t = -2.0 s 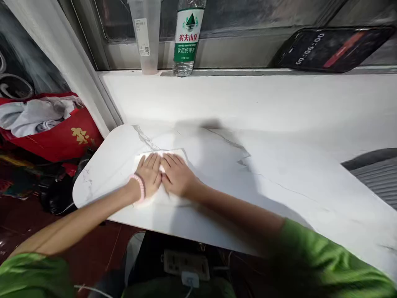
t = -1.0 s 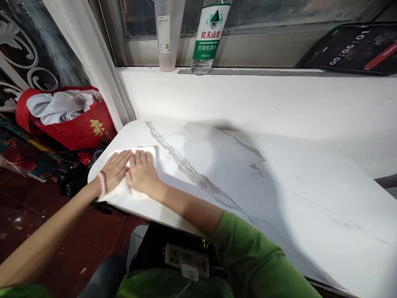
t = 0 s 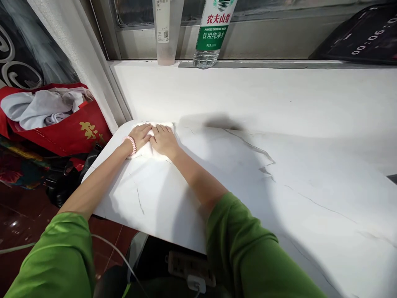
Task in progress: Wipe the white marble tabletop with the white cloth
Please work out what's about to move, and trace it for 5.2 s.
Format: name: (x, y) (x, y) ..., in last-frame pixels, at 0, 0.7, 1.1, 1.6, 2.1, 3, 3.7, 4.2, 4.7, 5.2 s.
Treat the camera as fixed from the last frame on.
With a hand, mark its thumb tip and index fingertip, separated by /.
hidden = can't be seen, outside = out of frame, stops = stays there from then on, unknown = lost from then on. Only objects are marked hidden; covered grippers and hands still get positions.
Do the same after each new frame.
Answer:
white cloth: (151, 142) (184, 193) (193, 140) (218, 202) (225, 167) (361, 264) (345, 169) (328, 167) (320, 237) (283, 155)
left hand: (149, 135)/(152, 127) (182, 186)/(184, 168) (192, 133)/(195, 127) (219, 195)/(219, 174) (226, 158)/(228, 144) (382, 261)/(347, 216) (361, 164)/(346, 148) (340, 162)/(325, 146) (334, 238)/(319, 202) (294, 147)/(285, 135)
right hand: (152, 136)/(152, 129) (187, 190)/(181, 170) (198, 136)/(194, 128) (223, 200)/(217, 177) (231, 161)/(226, 147) (368, 254)/(341, 219) (365, 163)/(341, 151) (344, 162)/(326, 150) (340, 238)/(323, 201) (299, 148)/(285, 141)

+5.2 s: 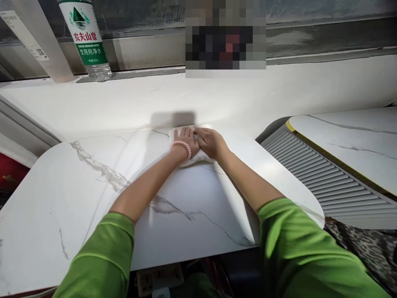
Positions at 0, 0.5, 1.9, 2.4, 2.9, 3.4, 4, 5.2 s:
white cloth: (194, 146) (192, 155) (167, 158) (154, 223) (142, 166) (137, 155) (121, 238) (72, 244)
left hand: (196, 138)/(191, 130) (193, 148)/(188, 137) (166, 152)/(164, 141) (153, 212)/(153, 188) (139, 160)/(141, 148) (135, 151)/(135, 141) (118, 231)/(122, 202) (69, 235)/(76, 208)
right hand: (199, 138)/(192, 135) (199, 148)/(195, 138) (170, 153)/(167, 142) (156, 217)/(153, 190) (144, 160)/(141, 150) (141, 152)/(138, 142) (120, 237)/(118, 206) (66, 244)/(70, 212)

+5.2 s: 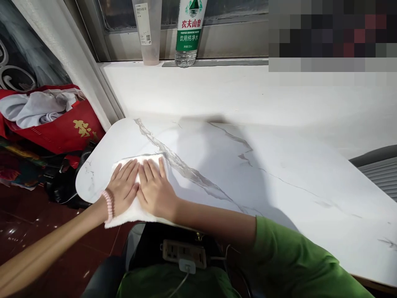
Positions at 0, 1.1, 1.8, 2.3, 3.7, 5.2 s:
white cloth: (138, 189) (134, 130) (103, 187) (129, 137) (162, 135) (191, 158)
left hand: (137, 182)/(140, 165) (133, 126)/(138, 119) (98, 181)/(108, 164) (130, 133)/(137, 127) (161, 130)/(164, 122) (192, 152)/(190, 139)
right hand: (137, 186)/(139, 166) (134, 127)/(138, 119) (97, 186)/(107, 165) (130, 134)/(133, 126) (164, 132)/(163, 124) (195, 155)/(189, 142)

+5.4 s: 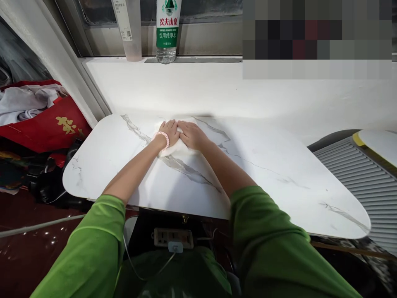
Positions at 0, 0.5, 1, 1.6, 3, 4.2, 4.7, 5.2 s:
white cloth: (177, 136) (183, 155) (191, 157) (192, 137) (215, 140) (265, 134) (261, 153) (245, 177)
left hand: (176, 132)/(176, 123) (183, 149)/(182, 136) (191, 150)/(191, 139) (192, 132)/(193, 123) (216, 133)/(215, 124) (270, 127)/(265, 120) (266, 146)/(259, 135) (251, 171)/(247, 154)
right hand: (180, 134)/(175, 125) (186, 152)/(183, 140) (194, 152)/(191, 141) (195, 135)/(192, 126) (221, 136)/(216, 127) (274, 130)/(264, 122) (268, 150)/(260, 138) (255, 173)/(245, 155)

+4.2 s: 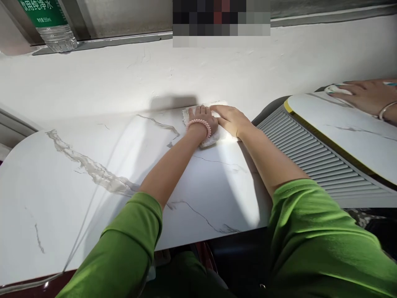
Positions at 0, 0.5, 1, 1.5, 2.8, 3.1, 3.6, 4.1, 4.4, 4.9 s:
white cloth: (210, 124) (207, 147) (194, 182) (175, 130) (142, 136) (142, 143) (133, 216) (109, 144) (108, 149) (100, 234)
left hand: (212, 116)/(207, 108) (209, 141)/(203, 128) (197, 175)/(193, 154) (173, 121)/(171, 113) (138, 131)/(139, 122) (139, 139)/(139, 128) (132, 209)/(133, 184) (104, 138)/(106, 129) (105, 145)/(105, 134) (97, 224)/(101, 195)
right hand: (216, 119)/(206, 111) (211, 145)/(203, 131) (201, 177)/(189, 158) (178, 123)/(170, 116) (144, 132)/(139, 126) (143, 139)/(139, 131) (134, 215)/(131, 190) (107, 140)/(104, 134) (108, 147)/(105, 138) (99, 231)/(95, 203)

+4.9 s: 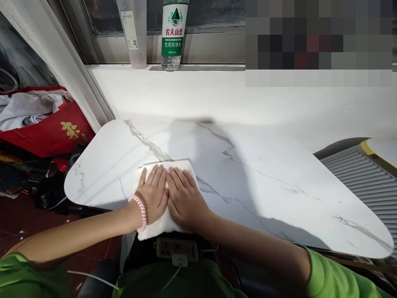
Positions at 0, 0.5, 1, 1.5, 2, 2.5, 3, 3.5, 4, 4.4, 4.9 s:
white cloth: (166, 198) (148, 136) (133, 152) (101, 171) (120, 135) (129, 139) (172, 191) (182, 135) (201, 159) (225, 178) (212, 137)
left hand: (166, 189)/(167, 171) (148, 132)/(151, 125) (133, 146)/(137, 137) (98, 163)/(105, 152) (120, 130)/(123, 124) (127, 134)/(129, 127) (174, 182)/(172, 165) (181, 130)/(182, 123) (203, 153)/(201, 141) (231, 171)/(229, 155) (214, 128)/(213, 122)
right hand: (168, 195)/(165, 174) (150, 133)/(149, 128) (134, 149)/(137, 137) (98, 167)/(103, 151) (121, 130)/(122, 125) (128, 135)/(129, 127) (176, 186)/(170, 169) (186, 132)/(181, 125) (207, 154)/(201, 143) (233, 173)/(223, 157) (218, 132)/(212, 125)

